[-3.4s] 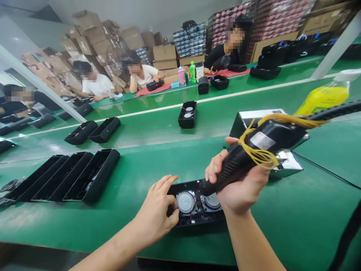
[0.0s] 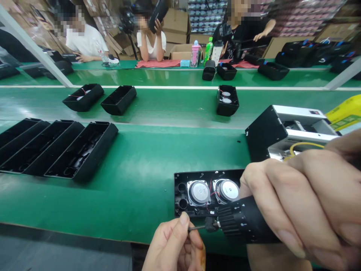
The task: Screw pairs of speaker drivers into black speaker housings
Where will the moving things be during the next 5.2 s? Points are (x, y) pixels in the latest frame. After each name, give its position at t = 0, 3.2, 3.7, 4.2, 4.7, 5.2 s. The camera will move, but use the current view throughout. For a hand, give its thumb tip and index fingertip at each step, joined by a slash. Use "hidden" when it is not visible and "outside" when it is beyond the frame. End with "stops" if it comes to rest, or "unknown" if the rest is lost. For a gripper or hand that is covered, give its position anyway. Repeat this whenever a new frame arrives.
black electric screwdriver: hidden hidden hidden hidden (304, 175) (228, 179)
black speaker housing: (119, 100) (119, 100) (144, 95) (145, 123) (131, 150) (127, 152)
left hand: (192, 210)/(194, 246) (145, 161)/(153, 165) (151, 112)/(147, 105) (138, 143)/(140, 142) (128, 181)/(128, 168) (198, 239)/(197, 187)

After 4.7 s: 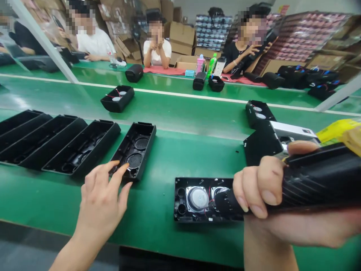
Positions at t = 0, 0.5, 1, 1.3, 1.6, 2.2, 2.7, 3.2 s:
black electric screwdriver: (299, 184) (234, 184) (223, 188) (221, 188) (216, 191) (211, 207) (288, 201) outside
black housing with two fitted drivers: (209, 200) (202, 198) (204, 198) (203, 199) (203, 199) (202, 198) (206, 199) (202, 177)
left hand: (128, 182)/(130, 168) (195, 245)/(197, 192) (194, 226)/(199, 198) (194, 228)/(199, 199) (195, 229)/(199, 199) (194, 225)/(199, 207) (188, 223)/(196, 193) (179, 198)/(171, 194)

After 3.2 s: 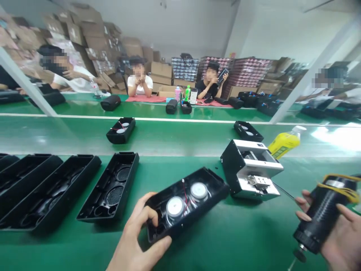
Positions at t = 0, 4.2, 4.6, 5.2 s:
black housing with two fitted drivers: (186, 202) hidden hidden (213, 136)
right hand: (324, 198)/(311, 192) outside outside outside

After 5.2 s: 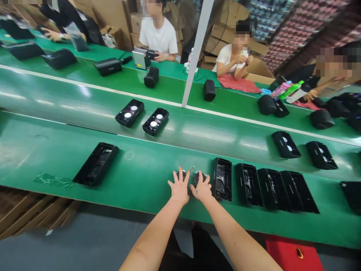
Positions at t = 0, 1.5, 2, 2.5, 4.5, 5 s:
round speaker driver: (182, 175) hidden hidden (334, 249) (333, 187) (333, 187)
round speaker driver: (201, 177) (240, 233) (322, 269) outside (347, 192) (347, 192)
round speaker driver: (195, 183) hidden hidden outside (345, 206) (345, 206)
right hand: (192, 185)/(199, 175) (236, 231)/(235, 222) unknown

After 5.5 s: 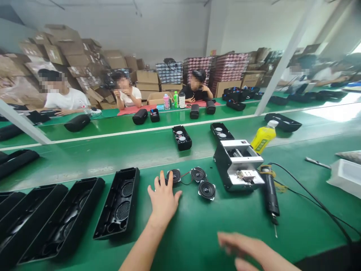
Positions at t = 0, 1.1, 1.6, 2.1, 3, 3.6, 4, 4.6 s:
black speaker housing: (118, 203) (119, 199) hidden hidden (190, 227) stops
round speaker driver: (163, 176) (163, 176) (163, 176) (163, 176) (138, 194) (129, 224) (144, 226) (181, 224)
round speaker driver: (207, 190) (203, 181) (202, 181) (226, 169) (234, 179) (211, 205) (208, 225) (205, 225)
left hand: (176, 189)/(171, 173) (128, 200)/(128, 203) unknown
right hand: (225, 242)/(223, 223) (202, 187)/(205, 176) (202, 189)/(205, 178) (231, 176)/(220, 172) (240, 176)/(227, 174) (221, 209)/(212, 192) (218, 239)/(207, 212) (211, 241)/(204, 217)

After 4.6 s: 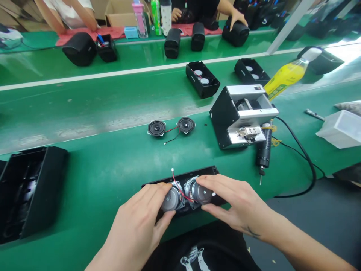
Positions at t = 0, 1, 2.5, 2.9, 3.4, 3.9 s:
black electric screwdriver: (263, 145) (263, 145) (263, 145) (263, 145) (263, 145) (316, 146)
black speaker housing: (180, 193) (180, 193) (180, 193) (180, 193) (190, 192) (185, 192)
round speaker driver: (171, 197) (172, 194) (174, 193) (174, 194) (177, 193) (187, 175)
left hand: (171, 204)/(173, 190) (174, 200)/(174, 189) (172, 201)/(174, 192) (172, 201)/(174, 192) (180, 214)/(187, 194) (181, 202)/(198, 187)
right hand: (205, 203)/(198, 183) (205, 194)/(195, 183) (201, 195)/(195, 182) (200, 194)/(194, 182) (279, 145)/(276, 142) (300, 141)/(283, 132)

